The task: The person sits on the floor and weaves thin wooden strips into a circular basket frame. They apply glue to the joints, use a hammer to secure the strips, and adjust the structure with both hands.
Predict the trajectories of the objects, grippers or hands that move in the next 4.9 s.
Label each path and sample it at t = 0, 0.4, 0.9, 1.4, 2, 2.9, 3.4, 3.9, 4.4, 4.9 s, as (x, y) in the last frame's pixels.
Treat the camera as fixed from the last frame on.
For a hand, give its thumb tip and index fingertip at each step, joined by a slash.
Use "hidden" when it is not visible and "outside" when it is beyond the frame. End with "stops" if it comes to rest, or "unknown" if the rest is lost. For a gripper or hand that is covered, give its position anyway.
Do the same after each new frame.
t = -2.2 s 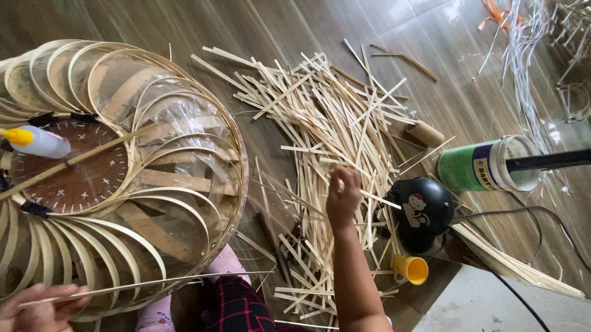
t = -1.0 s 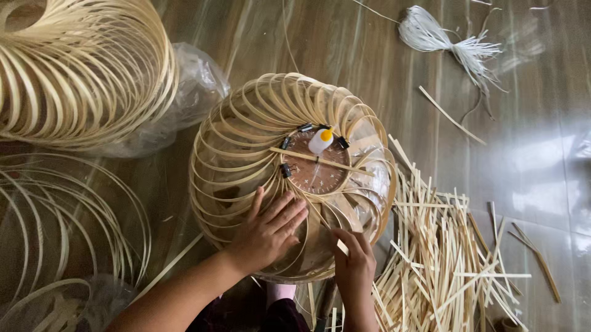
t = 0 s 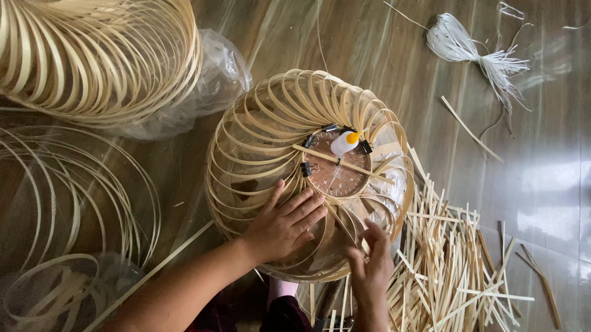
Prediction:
glue bottle with yellow cap: (344, 143) (344, 143) (344, 143) (344, 143) (344, 143) (344, 143) (344, 143) (344, 143) (344, 143) (390, 164)
thin bamboo strip: (344, 228) (351, 239) (348, 240) (351, 236) (398, 270) (400, 255) (391, 255) (391, 257) hidden hidden
thin bamboo strip: hidden (365, 271) (364, 237) (357, 222) (352, 213) (344, 205) (343, 201) (342, 200) hidden hidden
right hand: (356, 241)/(368, 226) (376, 297)/(367, 293) (368, 253)/(371, 244) (361, 232)/(363, 222) (360, 219)/(361, 212) (349, 214)/(347, 208) (341, 208)/(343, 204) (342, 207)/(342, 204) (342, 172)/(366, 156) (373, 165)/(385, 155)

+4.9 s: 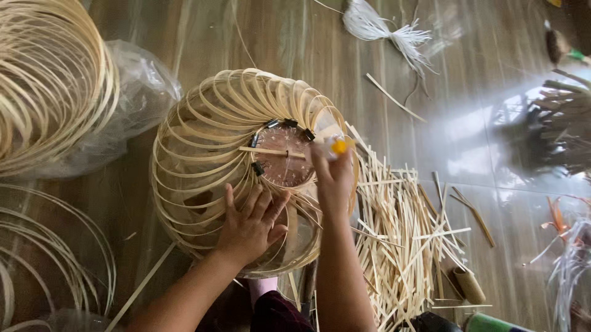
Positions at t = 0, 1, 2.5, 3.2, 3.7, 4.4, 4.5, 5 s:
glue bottle with yellow cap: (334, 148) (302, 209) (310, 212) (325, 166) (292, 125) (283, 134) stops
right hand: (319, 151)/(328, 140) (296, 215)/(313, 200) (306, 213)/(319, 202) (316, 174)/(324, 159) (282, 131)/(301, 118) (273, 143)/(293, 134) (280, 146)/(300, 128) (305, 136)/(316, 133)

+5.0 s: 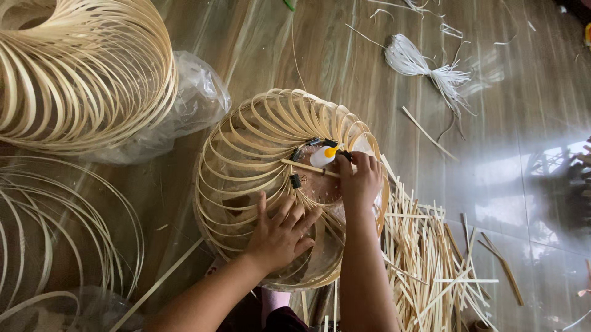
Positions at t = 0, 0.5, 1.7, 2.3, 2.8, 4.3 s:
round bamboo basket frame on a mold: (291, 188) (290, 185) (284, 181) (285, 180) (287, 180) (348, 179)
black binder clip: (346, 156) (346, 154) (311, 197) (310, 198) (329, 187) (329, 187)
thin bamboo strip: (401, 270) hidden (394, 265) (395, 265) (397, 218) (397, 218)
left hand: (313, 242)/(318, 209) (315, 242)/(318, 207) (315, 240)/(318, 207) (314, 239)/(318, 207) (314, 239)/(316, 208) (322, 241)/(340, 213)
right hand: (341, 157)/(351, 156) (353, 152)/(356, 151) (315, 195)/(316, 189) (314, 195)/(315, 189) (344, 220)/(346, 211) (305, 313)/(316, 314)

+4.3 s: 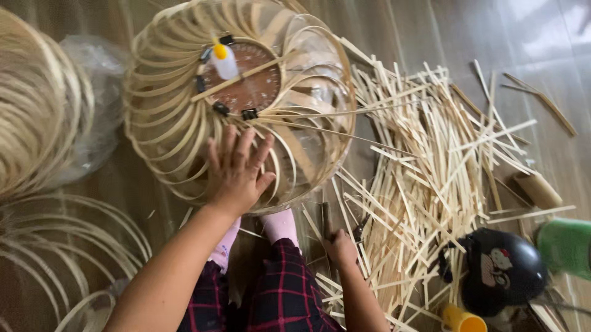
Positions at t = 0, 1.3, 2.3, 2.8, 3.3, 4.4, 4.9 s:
round bamboo basket frame on a mold: (240, 100) (211, 110) (234, 109) stops
knife with wooden handle: (327, 226) (298, 234) (263, 243) (255, 217) (246, 211) (246, 209) (293, 236)
thin bamboo strip: (346, 135) (346, 135) (346, 135) (346, 135) (294, 150) (293, 147) (294, 153)
left hand: (275, 175)/(268, 139) (269, 182)/(264, 147) (289, 249)/(298, 244) (276, 206)/(283, 202) (267, 194)/(272, 188) (263, 191)/(269, 184) (317, 237)/(325, 223)
right hand: (323, 239)/(336, 235) (273, 228)/(277, 224) (282, 202)/(282, 208) (321, 215)/(318, 212) (281, 205)/(283, 203) (280, 206)/(283, 202) (295, 214)/(291, 213)

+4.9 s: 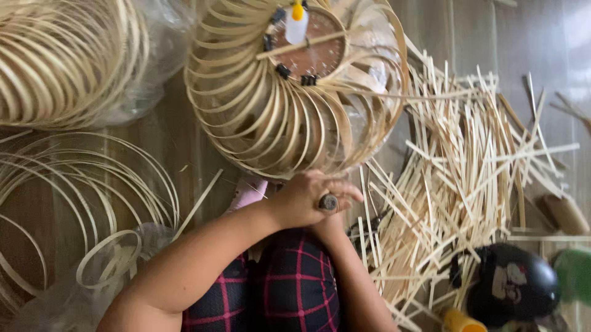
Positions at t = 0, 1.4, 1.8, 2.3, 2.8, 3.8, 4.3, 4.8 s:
knife with wooden handle: (328, 203) (365, 189) (341, 178) (353, 194) (346, 199) (325, 212) (317, 202) (328, 184)
thin bamboo strip: (336, 129) (347, 128) (345, 125) (343, 124) (361, 141) stops
thin bamboo strip: (397, 96) (397, 96) (397, 96) (397, 96) (397, 96) (397, 104) (350, 122) (361, 130)
left hand: (351, 208)/(361, 196) (291, 180)/(310, 173) (288, 178)/(312, 173) (283, 171)/(310, 168) (344, 229)/(375, 196) (349, 218)/(357, 219) (341, 211)/(352, 210) (351, 179)/(359, 175)
right hand: (323, 191)/(319, 189) (338, 183)/(339, 178) (320, 174)/(323, 176) (327, 184)/(329, 181) (318, 190)/(326, 177) (414, 111)/(435, 88) (368, 180)/(368, 180) (337, 189)/(338, 185)

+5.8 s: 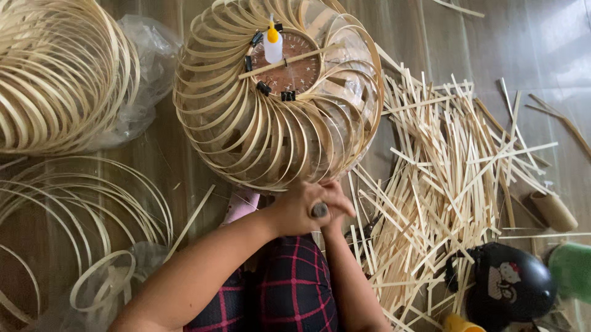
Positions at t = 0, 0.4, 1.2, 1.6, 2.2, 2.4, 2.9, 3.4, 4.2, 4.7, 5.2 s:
round bamboo basket frame on a mold: (279, 87) (279, 87) (279, 87) (279, 87) (279, 87) (279, 87) (279, 87) (297, 90) (269, 98) (273, 93) (290, 101)
knife with wooden handle: (319, 210) (320, 204) (386, 212) (359, 208) (334, 183) (333, 187) (355, 185) (376, 137) (342, 173) (358, 123) (370, 158)
left hand: (335, 212)/(350, 213) (343, 209)/(355, 203) (291, 214)/(296, 188) (288, 219)/(295, 186) (290, 217)/(298, 187) (288, 217)/(298, 188) (288, 209)/(294, 181) (286, 190)/(291, 141) (226, 152)/(219, 117) (229, 146)/(220, 111) (227, 144)/(223, 109)
right hand: (319, 187)/(320, 185) (302, 196)/(306, 190) (363, 204)/(361, 204) (337, 203)/(339, 202) (314, 187)/(314, 188) (314, 186)/(313, 190) (334, 186)/(331, 190) (360, 146)/(362, 141) (332, 172)/(335, 168) (348, 133)/(358, 126) (363, 168)/(356, 168)

